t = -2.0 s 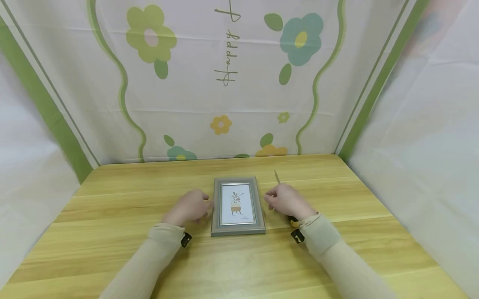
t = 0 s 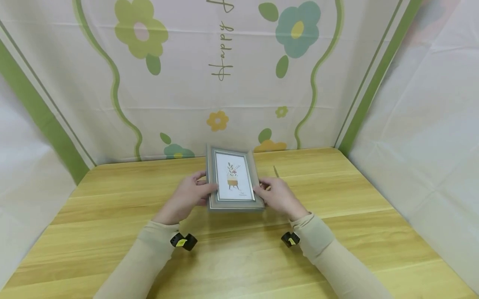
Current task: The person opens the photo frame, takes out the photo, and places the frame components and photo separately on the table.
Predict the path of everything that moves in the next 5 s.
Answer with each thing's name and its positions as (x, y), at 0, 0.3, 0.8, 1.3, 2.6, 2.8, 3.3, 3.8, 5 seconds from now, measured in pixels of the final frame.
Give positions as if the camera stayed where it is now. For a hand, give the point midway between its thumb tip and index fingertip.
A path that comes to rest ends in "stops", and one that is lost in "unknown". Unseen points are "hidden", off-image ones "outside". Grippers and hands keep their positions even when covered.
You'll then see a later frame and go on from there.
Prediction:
grey photo frame: (234, 178) (231, 174) (244, 172) (249, 168) (237, 185) (236, 188) (237, 198) (237, 202) (235, 212)
left hand: (214, 180) (214, 175) (233, 184) (250, 195) (208, 174) (210, 176) (213, 191) (216, 200) (212, 214)
right hand: (253, 190) (252, 185) (242, 173) (253, 172) (257, 170) (256, 178) (254, 184) (254, 193) (255, 207)

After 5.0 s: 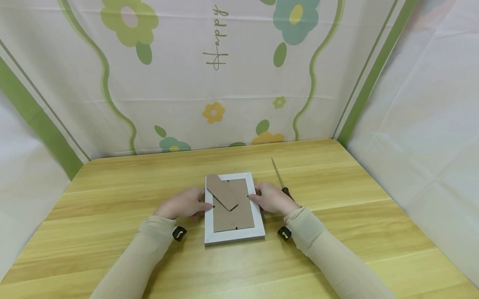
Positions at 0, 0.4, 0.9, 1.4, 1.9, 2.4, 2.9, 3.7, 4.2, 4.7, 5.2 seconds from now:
screwdriver with black and yellow handle: (283, 187) (283, 187) (283, 187) (283, 187) (282, 187) (282, 187) (289, 167) (269, 180) (266, 189) (260, 190) (255, 191)
right hand: (252, 201) (254, 199) (253, 197) (284, 174) (286, 194) (293, 198) (297, 176) (280, 189) (275, 195) (270, 197) (267, 197)

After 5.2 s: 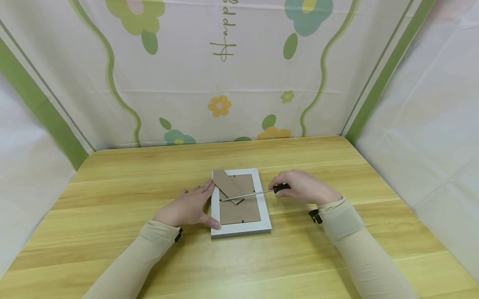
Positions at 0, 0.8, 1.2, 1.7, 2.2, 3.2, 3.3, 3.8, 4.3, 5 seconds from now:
screwdriver with black and yellow handle: (268, 191) (267, 190) (267, 189) (266, 187) (264, 185) (249, 175) (247, 175) (248, 175) (265, 188) (264, 192)
right hand: (274, 194) (274, 192) (274, 190) (273, 188) (272, 188) (263, 178) (262, 177) (264, 179) (274, 192) (276, 198)

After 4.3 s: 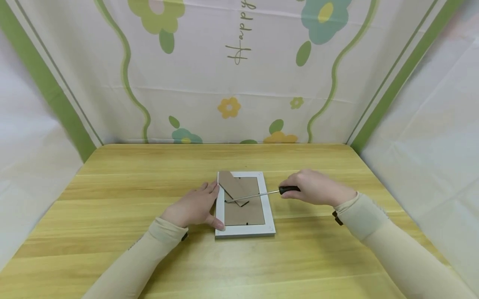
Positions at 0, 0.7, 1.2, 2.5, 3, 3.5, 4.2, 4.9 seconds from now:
screwdriver with black and yellow handle: (273, 192) (272, 196) (268, 187) (256, 176) (249, 176) (251, 177) (271, 191) (268, 184)
right hand: (282, 196) (283, 202) (282, 191) (270, 175) (262, 175) (264, 177) (284, 195) (282, 187)

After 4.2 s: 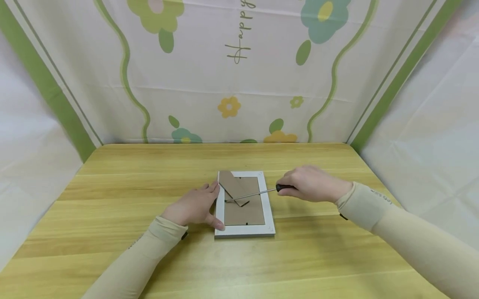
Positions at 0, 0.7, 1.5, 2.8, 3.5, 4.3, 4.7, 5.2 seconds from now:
screwdriver with black and yellow handle: (271, 190) (267, 184) (250, 176) (231, 177) (230, 177) (228, 180) (229, 178) (242, 171)
right hand: (284, 195) (281, 187) (264, 175) (236, 170) (233, 170) (230, 168) (233, 172) (251, 168)

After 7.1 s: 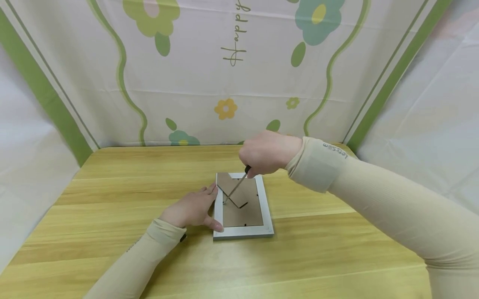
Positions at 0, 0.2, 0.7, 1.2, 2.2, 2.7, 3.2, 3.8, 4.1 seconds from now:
screwdriver with black and yellow handle: (244, 176) (238, 175) (227, 179) (228, 178) (230, 178) (230, 178) (230, 177) (238, 170) (257, 138)
right hand: (255, 177) (245, 173) (228, 171) (230, 170) (231, 171) (232, 172) (231, 173) (244, 164) (266, 145)

